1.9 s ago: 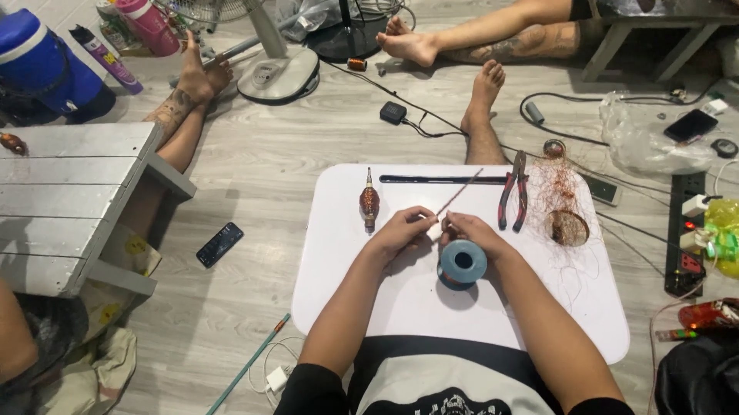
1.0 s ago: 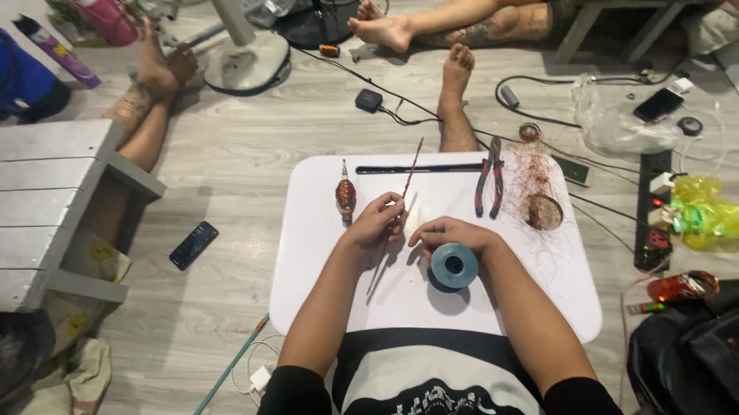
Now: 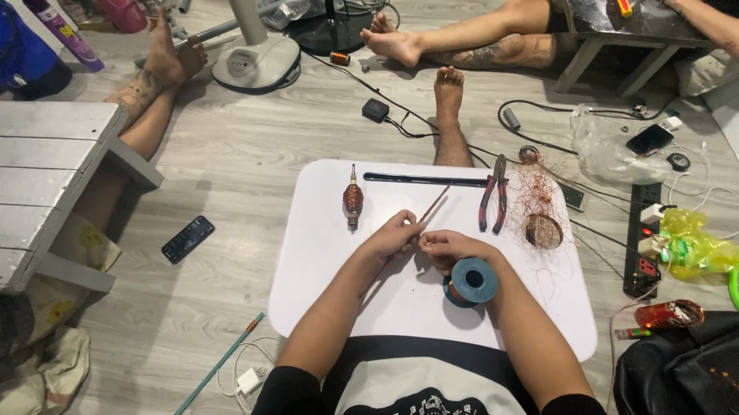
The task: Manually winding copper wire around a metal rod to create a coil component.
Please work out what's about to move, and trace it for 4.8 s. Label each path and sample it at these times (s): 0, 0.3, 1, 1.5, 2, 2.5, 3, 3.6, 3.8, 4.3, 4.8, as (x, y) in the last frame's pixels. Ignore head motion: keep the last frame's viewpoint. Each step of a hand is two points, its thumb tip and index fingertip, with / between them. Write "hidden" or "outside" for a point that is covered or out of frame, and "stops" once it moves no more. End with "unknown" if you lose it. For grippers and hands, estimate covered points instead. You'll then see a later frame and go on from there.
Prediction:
thin metal rod wound with copper wire: (410, 232) (413, 233) (418, 229) (418, 228) (422, 228) (424, 220) (426, 219) (419, 219) (421, 222) (428, 226) (421, 226)
left hand: (421, 224)/(415, 226) (424, 222)/(425, 223) (421, 218)/(427, 221) (416, 226)/(424, 221) (419, 231)/(421, 214) (421, 213)/(428, 230) (422, 218)/(420, 224) (415, 214)/(419, 218) (419, 216)/(423, 218) (422, 214)/(423, 220) (420, 218)/(429, 212)
right hand: (422, 248)/(425, 250) (422, 240)/(422, 246) (423, 231)/(429, 240) (416, 224)/(426, 238) (420, 222)/(424, 235) (429, 212)/(431, 226) (430, 209)/(428, 230) (424, 220)/(425, 235) (426, 221)/(428, 235) (431, 208)/(433, 233) (423, 219)/(427, 239)

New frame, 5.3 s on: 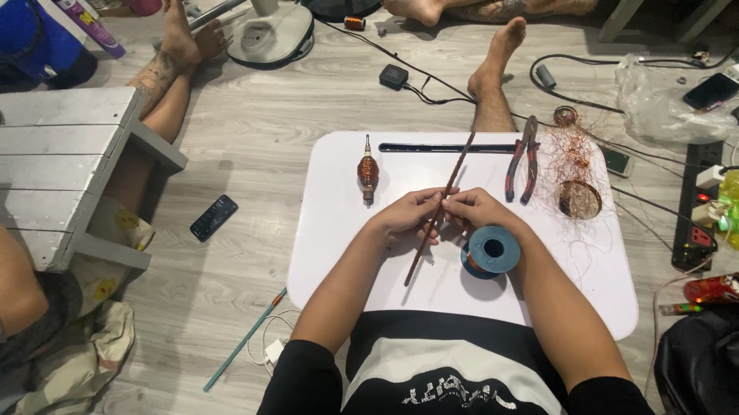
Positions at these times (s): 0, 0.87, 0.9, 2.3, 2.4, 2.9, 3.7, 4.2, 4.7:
thin metal rod wound with copper wire: (440, 207) (442, 212) (442, 212) (441, 198) (440, 197) (436, 198) (429, 211) (430, 211) (424, 211)
left hand: (440, 194)/(451, 191) (458, 205)/(456, 198) (461, 203)/(458, 199) (444, 190)/(451, 196) (445, 192)/(450, 195) (441, 193)/(440, 193) (441, 198)/(441, 205) (431, 199)/(436, 211) (436, 197)/(435, 205)
right hand: (444, 203)/(452, 221) (453, 197)/(454, 213) (453, 195)/(454, 213) (449, 196)/(454, 223) (449, 198)/(454, 221) (459, 209)/(446, 204) (441, 201)/(438, 183) stops

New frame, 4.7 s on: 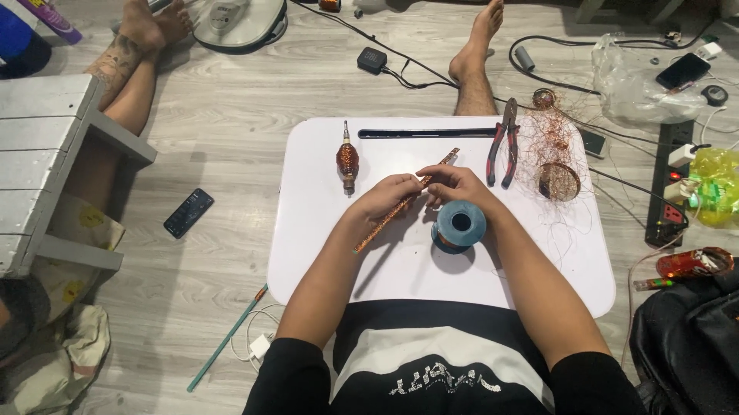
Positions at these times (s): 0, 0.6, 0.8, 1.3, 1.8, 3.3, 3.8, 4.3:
left hand: (419, 185)/(419, 192) (414, 171)/(420, 188) (413, 181)/(420, 193) (406, 170)/(411, 187) (415, 178)/(415, 182) (404, 165)/(410, 164) (411, 175)/(414, 171) (420, 173)/(426, 177)
right hand: (429, 187)/(420, 174) (425, 183)/(428, 151) (425, 184)/(424, 175) (434, 175)/(439, 140) (434, 180)/(443, 155) (427, 200)/(425, 206) (435, 195)/(444, 202) (434, 191)/(425, 190)

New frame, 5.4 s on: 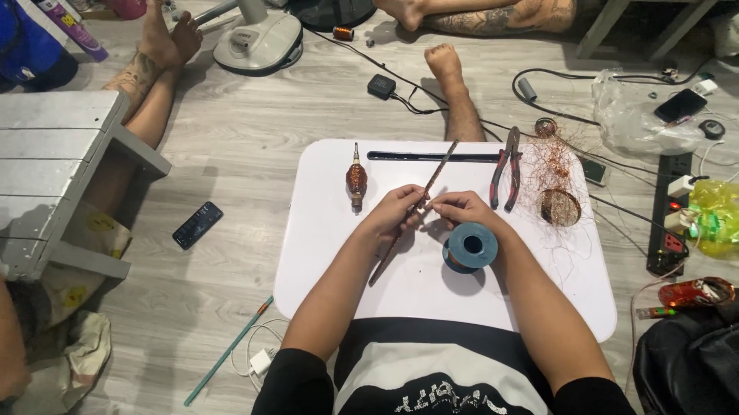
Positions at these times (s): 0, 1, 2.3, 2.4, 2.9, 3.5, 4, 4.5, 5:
left hand: (421, 192)/(424, 196) (428, 195)/(426, 197) (437, 201)/(433, 202) (437, 201)/(432, 202) (429, 195)/(433, 197) (433, 198)/(434, 199) (435, 201)/(436, 202) (435, 204)/(437, 202) (432, 209)/(437, 201)

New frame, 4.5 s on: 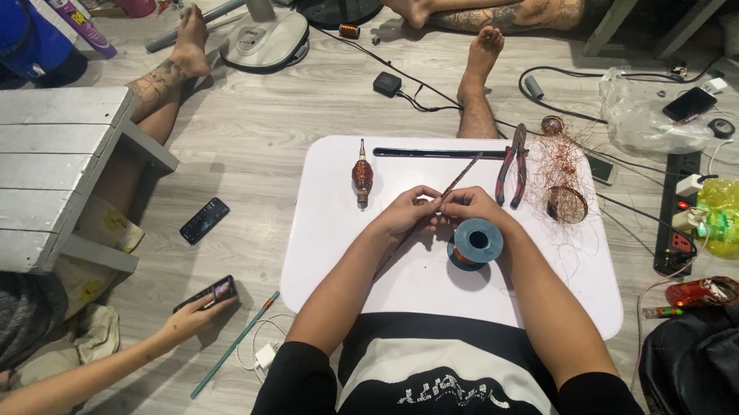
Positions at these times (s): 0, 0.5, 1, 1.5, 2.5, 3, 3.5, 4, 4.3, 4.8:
left hand: (439, 200)/(441, 199) (436, 205)/(441, 197) (439, 198)/(443, 215) (437, 196)/(435, 218) stops

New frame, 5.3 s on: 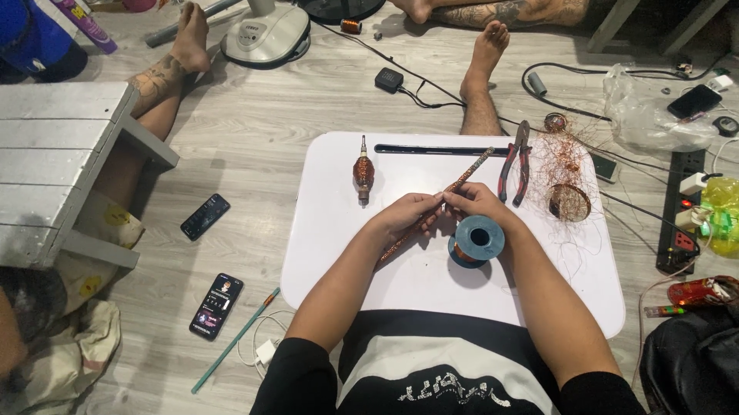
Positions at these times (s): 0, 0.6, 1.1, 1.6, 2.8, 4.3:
left hand: (440, 195)/(438, 214) (423, 196)/(427, 219) (425, 199)/(429, 223) (425, 199)/(428, 223) (327, 207)/(329, 200) (295, 195)/(288, 182)

